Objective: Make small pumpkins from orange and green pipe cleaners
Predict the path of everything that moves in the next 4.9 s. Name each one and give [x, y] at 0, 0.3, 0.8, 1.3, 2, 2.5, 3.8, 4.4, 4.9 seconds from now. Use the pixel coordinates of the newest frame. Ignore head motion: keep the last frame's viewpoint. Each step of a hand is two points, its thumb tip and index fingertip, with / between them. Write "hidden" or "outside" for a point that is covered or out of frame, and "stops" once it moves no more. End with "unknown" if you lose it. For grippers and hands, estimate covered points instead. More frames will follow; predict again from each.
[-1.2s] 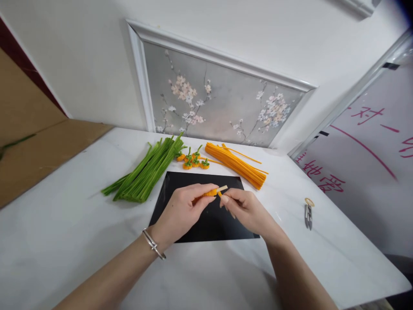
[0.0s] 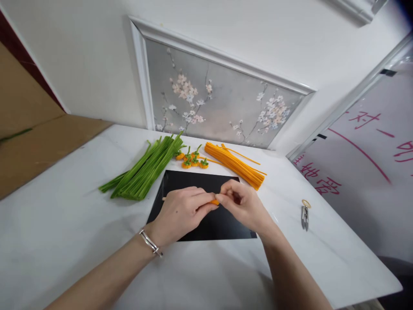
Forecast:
coiled orange pipe cleaner: [214, 202] [214, 203] [207, 189] [211, 198] [215, 194] [216, 195] [209, 191] [214, 194] [214, 201]
thin wooden stick: [212, 202] [221, 204] [213, 183] [217, 194] [220, 193] [221, 194] [209, 191] [214, 194] hidden
left hand: [214, 202]/[213, 205] [213, 203]/[214, 204] [212, 189]/[209, 204] [217, 196]/[213, 214] [213, 197]/[224, 194] [212, 199]/[221, 193] [210, 200]/[210, 183] [205, 194]/[210, 194] [208, 201]/[209, 207]
right hand: [217, 196]/[223, 200] [217, 195]/[223, 195] [224, 189]/[221, 184] [222, 197]/[217, 189] [221, 194]/[223, 194] [221, 195]/[224, 195] [231, 189]/[229, 188] [228, 195]/[225, 194] [220, 200]/[215, 201]

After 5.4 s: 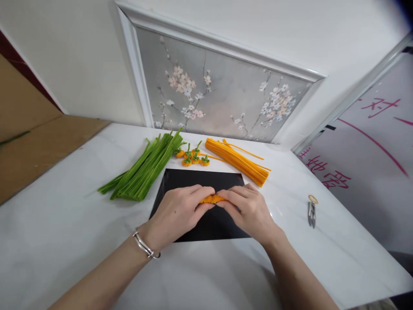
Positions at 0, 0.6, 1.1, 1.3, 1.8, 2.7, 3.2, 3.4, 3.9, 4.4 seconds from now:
left hand: [209, 200]/[215, 197] [209, 202]/[216, 203] [208, 197]/[215, 196] [213, 204]/[213, 184] [211, 203]/[214, 188] [208, 200]/[212, 198] [207, 198]/[214, 196] [209, 201]/[216, 198] [214, 205]/[216, 195] [208, 199]/[212, 202]
right hand: [220, 199]/[217, 196] [220, 205]/[216, 189] [229, 200]/[224, 198] [232, 198]/[227, 195] [227, 202]/[226, 199] [230, 198]/[225, 192] [224, 200]/[220, 195] [223, 200]/[218, 196] [221, 203]/[219, 202] [221, 204]/[219, 206]

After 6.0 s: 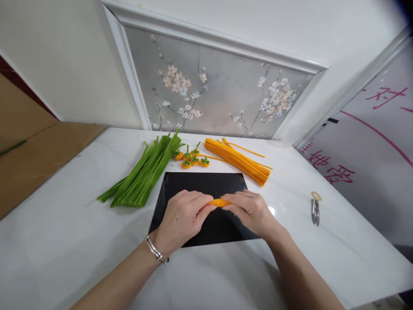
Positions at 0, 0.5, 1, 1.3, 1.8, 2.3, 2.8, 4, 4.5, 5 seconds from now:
coiled orange pipe cleaner: [219, 202] [218, 203] [214, 204] [217, 202] [219, 204] [217, 200] [214, 203] [227, 184] [210, 201] [212, 206]
thin wooden stick: hidden hidden [214, 204] [217, 202] [220, 201] [223, 199] [223, 202] [218, 185] [209, 202] [212, 207]
left hand: [213, 204]/[213, 206] [213, 204]/[214, 207] [214, 216]/[214, 196] [209, 207]/[212, 201] [215, 207]/[218, 208] [210, 201]/[212, 201] [216, 206]/[217, 198] [197, 191]/[198, 174] [206, 209]/[207, 190] [213, 209]/[212, 207]
right hand: [225, 205]/[219, 202] [225, 205]/[221, 203] [230, 204]/[227, 207] [232, 202]/[233, 212] [227, 206]/[232, 217] [233, 199]/[227, 201] [228, 200]/[222, 202] [249, 185]/[249, 194] [230, 198]/[229, 202] [218, 204]/[217, 214]

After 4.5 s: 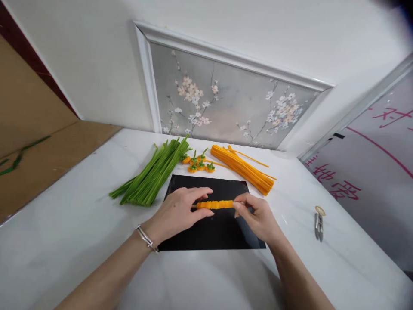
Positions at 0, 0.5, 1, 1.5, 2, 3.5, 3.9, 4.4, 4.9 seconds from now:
coiled orange pipe cleaner: [216, 205] [217, 210] [209, 205] [202, 205] [196, 200] [194, 207] [195, 201] [200, 194] [199, 194]
thin wooden stick: [216, 205] [218, 210] [219, 205] [219, 204] [242, 183] stops
green pipe cleaner: hidden hidden hidden hidden hidden [155, 181] [222, 176] [265, 197] [257, 196]
left hand: [211, 212]/[214, 194] [218, 213]/[217, 210] [212, 207]/[211, 209] [211, 206]/[214, 209] [204, 199]/[208, 197] [199, 206]/[202, 208] [201, 204]/[207, 198] [207, 196]/[205, 194] [205, 196]/[206, 189]
right hand: [235, 203]/[234, 208] [223, 208]/[221, 218] [231, 204]/[229, 211] [231, 201]/[230, 211] [257, 188]/[254, 192] [164, 179]/[155, 183] [212, 179]/[205, 179] [247, 194]/[239, 191] [246, 195]/[237, 191]

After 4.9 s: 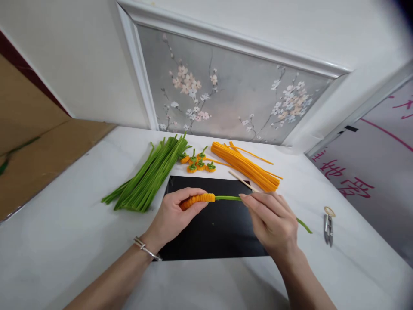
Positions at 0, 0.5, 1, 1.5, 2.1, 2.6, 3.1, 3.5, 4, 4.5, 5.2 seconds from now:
coiled orange pipe cleaner: [197, 200] [205, 206] [206, 203] [210, 208] [205, 203] [208, 203] [217, 200] [215, 200] [216, 205] stops
green pipe cleaner: [263, 203] [250, 207] [235, 204] [233, 207] [232, 206] [234, 204] [239, 202] [242, 201] [239, 206] [240, 207] [233, 209]
left hand: [205, 202]/[206, 194] [211, 213]/[213, 195] [207, 206]/[210, 202] [213, 212]/[214, 200] [203, 205]/[206, 190] [207, 206]/[211, 201] [210, 207]/[210, 195] [206, 203]/[207, 197] [206, 208]/[211, 206] stops
right hand: [250, 202]/[240, 198] [239, 206]/[230, 204] [243, 204]/[234, 203] [240, 206]/[231, 208] [243, 208]/[234, 206] [247, 205]/[237, 203] [242, 205]/[238, 204] [248, 203]/[242, 202] [244, 206]/[239, 207] [241, 207]/[234, 198] [237, 206]/[229, 207]

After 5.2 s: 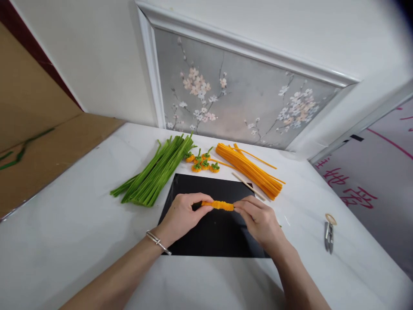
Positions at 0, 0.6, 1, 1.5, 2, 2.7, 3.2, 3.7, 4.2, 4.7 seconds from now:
coiled orange pipe cleaner: [218, 205] [220, 204] [220, 208] [218, 188] [220, 185] [220, 185] [214, 179] [215, 178] [215, 181] [221, 184]
green pipe cleaner: [236, 208] [240, 206] [237, 206] [238, 205] [234, 207] [238, 196] [237, 190] [236, 192] [236, 194] [241, 193]
left hand: [210, 206]/[215, 203] [213, 205]/[221, 200] [215, 201]/[224, 207] [200, 193]/[206, 187] [202, 196]/[205, 184] [213, 199]/[212, 189] [208, 193]/[208, 188] [210, 196]/[208, 189] [211, 196]/[209, 191] [218, 202]/[219, 197]
right hand: [240, 206]/[232, 207] [236, 211]/[232, 193] [237, 207]/[229, 202] [245, 218]/[230, 217] [229, 223]/[222, 222] [224, 222]/[212, 219] [226, 212]/[224, 216] [222, 213]/[222, 220] [223, 217]/[220, 222] [223, 211]/[219, 214]

